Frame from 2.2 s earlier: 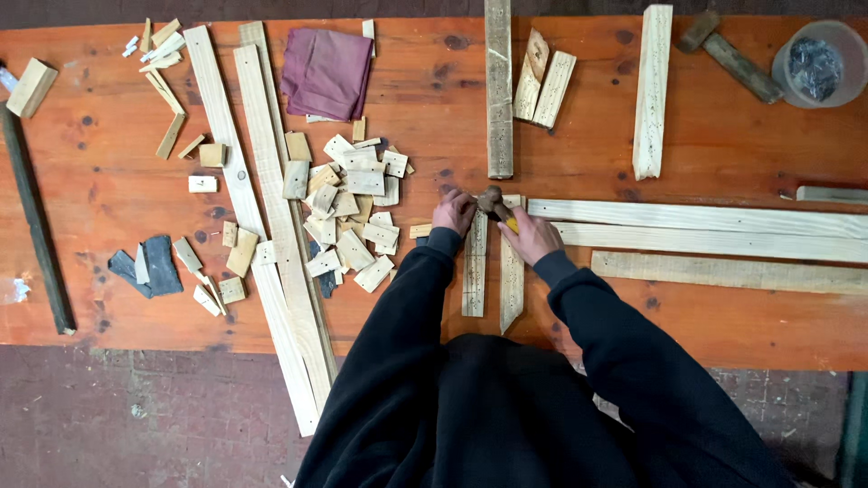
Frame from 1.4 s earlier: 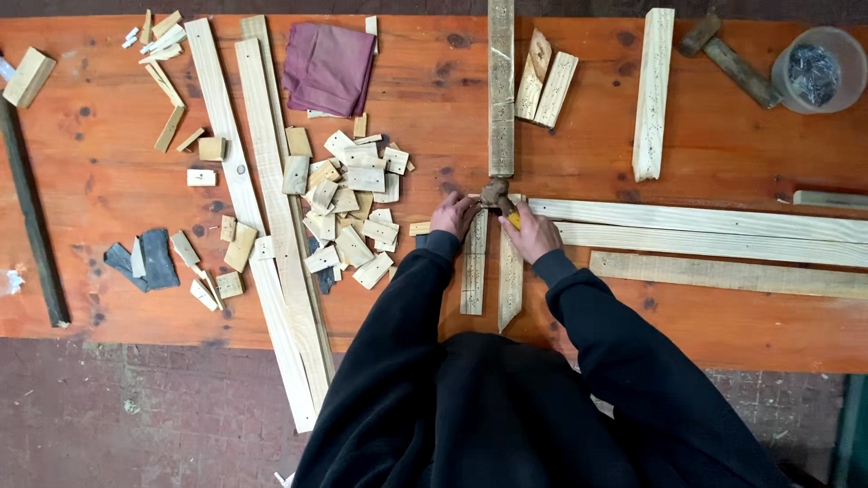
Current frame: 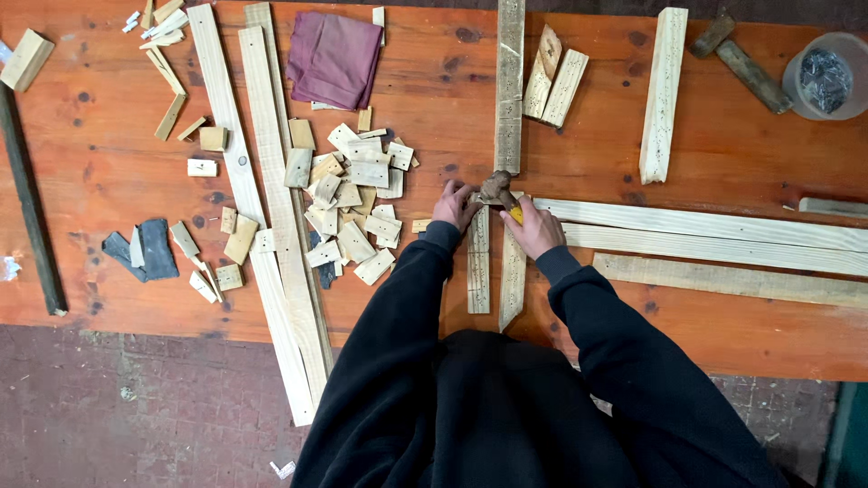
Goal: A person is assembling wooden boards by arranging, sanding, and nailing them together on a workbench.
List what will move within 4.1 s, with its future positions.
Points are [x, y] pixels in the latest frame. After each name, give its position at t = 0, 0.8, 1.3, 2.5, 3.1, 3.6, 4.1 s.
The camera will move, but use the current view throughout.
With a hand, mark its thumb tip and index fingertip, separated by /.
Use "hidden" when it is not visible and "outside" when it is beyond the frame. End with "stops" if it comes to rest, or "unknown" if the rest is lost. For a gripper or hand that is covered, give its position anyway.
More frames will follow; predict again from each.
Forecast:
short wooden crosspiece: [486, 198] [487, 198] [492, 197] [494, 197] [516, 196] stops

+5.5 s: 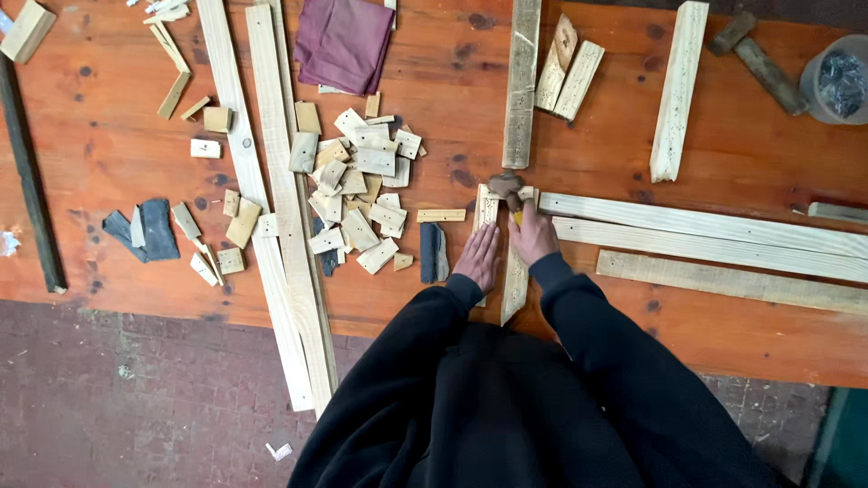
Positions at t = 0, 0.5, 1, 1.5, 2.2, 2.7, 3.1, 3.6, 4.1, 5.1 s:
yellow-handled hammer: [511, 198] [507, 203] [513, 197] [539, 208] [633, 259] [655, 264] [656, 254] [642, 252] [639, 251] [650, 234]
left hand: [499, 258]/[498, 230] [498, 259]/[501, 230] [496, 259]/[500, 230] [499, 256]/[501, 228] [532, 255]/[524, 231] [572, 263]/[572, 249] [570, 269]/[569, 265] [573, 276]/[573, 274] [617, 272]/[619, 257] [814, 178]/[816, 163]
right hand: [510, 216]/[523, 206] [514, 217]/[520, 209] [512, 220]/[526, 208] [532, 229]/[549, 217] [624, 275]/[637, 266] [644, 280]/[653, 274] [648, 276]/[659, 264] [637, 270]/[652, 260] [635, 270]/[651, 259] [859, 145]/outside

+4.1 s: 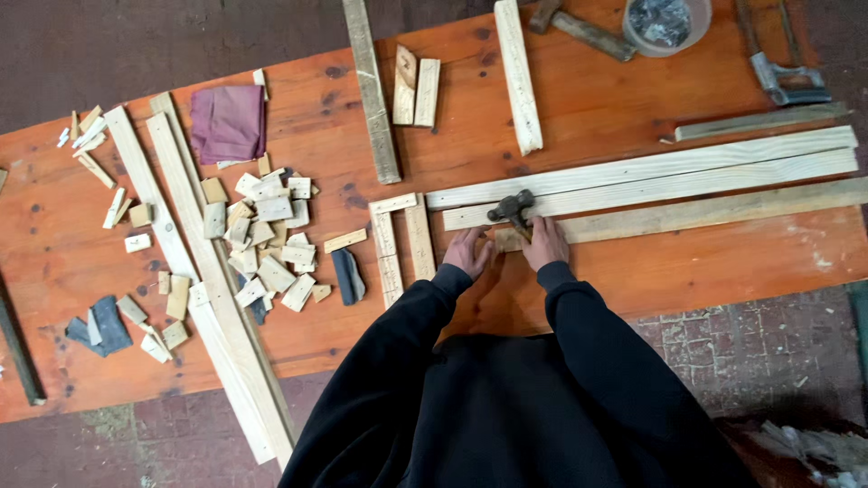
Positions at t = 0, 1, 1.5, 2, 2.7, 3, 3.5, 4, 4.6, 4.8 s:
yellow-handled hammer: [518, 220] [521, 201] [521, 201] [521, 201] [521, 201] [521, 201] [521, 201] [521, 201] [504, 212] [501, 216]
left hand: [492, 243]/[491, 229] [635, 108]/[633, 95] [660, 75]/[659, 65] [647, 81]/[643, 72] [659, 68]/[661, 61] [671, 72]/[674, 65] [655, 124]/[650, 125] [513, 187]/[506, 185] [394, 210]/[391, 207] [396, 210]/[395, 206]
right hand: [525, 238]/[534, 224] [679, 69]/[688, 69] [672, 42]/[677, 38] [669, 29]/[673, 29] [685, 36]/[688, 38] [692, 57]/[695, 55] [674, 115]/[682, 115] [555, 190]/[560, 192] [510, 229]/[519, 217] [496, 232]/[511, 224]

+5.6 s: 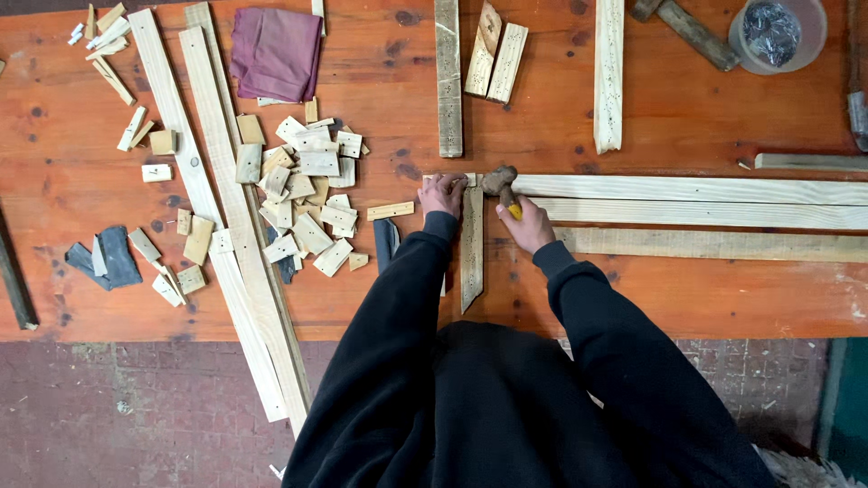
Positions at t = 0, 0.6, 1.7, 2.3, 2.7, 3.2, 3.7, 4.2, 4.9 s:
yellow-handled hammer: [506, 194] [505, 189] [486, 183] [483, 188] [486, 189] [488, 190] [488, 185] [481, 184] [480, 184]
left hand: [466, 181]/[465, 180] [467, 182]/[465, 181] [466, 184]/[462, 181] [467, 184]/[463, 184] [466, 184]/[463, 183] [466, 183]/[459, 180] [451, 197]/[434, 169] [453, 209]/[443, 179] [451, 210]/[443, 178]
right hand: [495, 207]/[510, 210] [496, 204]/[510, 206] [478, 196]/[495, 200] [477, 201]/[492, 202] [478, 202]/[491, 202] [481, 203]/[495, 207] [481, 201]/[495, 207] [475, 201]/[488, 201] [470, 199]/[485, 197]

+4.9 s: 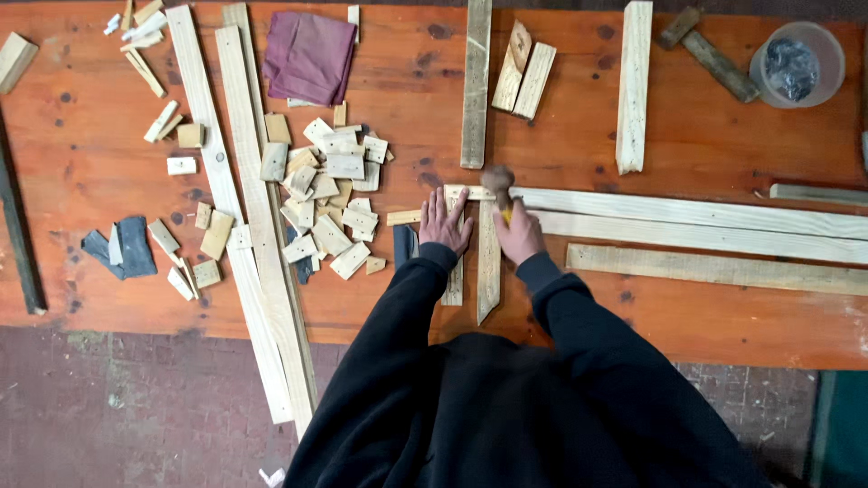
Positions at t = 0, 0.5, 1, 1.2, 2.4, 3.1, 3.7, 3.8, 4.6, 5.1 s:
yellow-handled hammer: [502, 195] [527, 207] [567, 215] [564, 214] [552, 229] stops
wide greyish wood block: [345, 165] [345, 165] [345, 165] [345, 165] [345, 165] [345, 165] [345, 165] [345, 165] [374, 175] [465, 215]
left hand: [471, 219]/[466, 187] [471, 219]/[465, 188] [475, 217]/[465, 188] [473, 221]/[464, 191] [475, 248]/[455, 225] [420, 248]/[404, 225] [324, 211]/[309, 190] [322, 202]/[309, 181] [366, 203]/[347, 176] [456, 244]/[447, 215]
right hand: [493, 209]/[507, 208] [515, 223]/[528, 228] [562, 236]/[576, 228] [558, 234]/[572, 228] [550, 254]/[561, 237] [470, 265]/[474, 257] [373, 224]/[379, 209] [365, 212]/[374, 196] [382, 207]/[390, 181] [479, 247]/[484, 225]

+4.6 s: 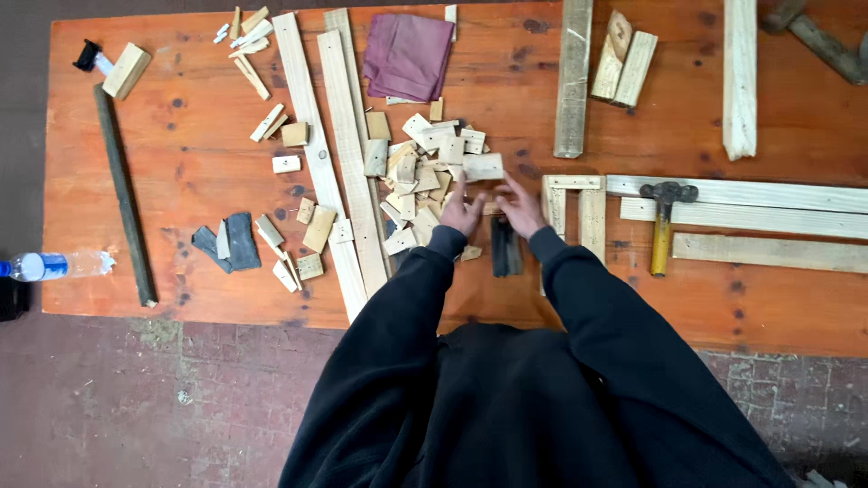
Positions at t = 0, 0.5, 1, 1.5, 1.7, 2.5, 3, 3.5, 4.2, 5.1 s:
wide greyish wood block: [483, 167] [576, 204] [581, 203] [576, 201] [568, 201] [469, 202] [465, 205] [465, 203] [466, 202] [477, 203]
small narrow wood slat: hidden hidden hidden hidden hidden hidden hidden [405, 208] [411, 220] [565, 224]
left hand: [483, 194]/[460, 169] [577, 231]/[562, 204] [585, 233]/[570, 205] [580, 227]/[564, 203] [570, 224]/[555, 199] [472, 226]/[455, 206] [412, 220]/[399, 209] [412, 211]/[395, 210] [408, 235]/[395, 222] [544, 235]/[552, 216]
right hand: [498, 197]/[504, 172] [599, 235]/[601, 213] [604, 230]/[604, 208] [602, 229]/[602, 208] [588, 231]/[587, 210] [491, 223]/[491, 201] [473, 221]/[474, 202] [478, 221]/[473, 209] [475, 223]/[468, 213] [577, 232]/[580, 215]

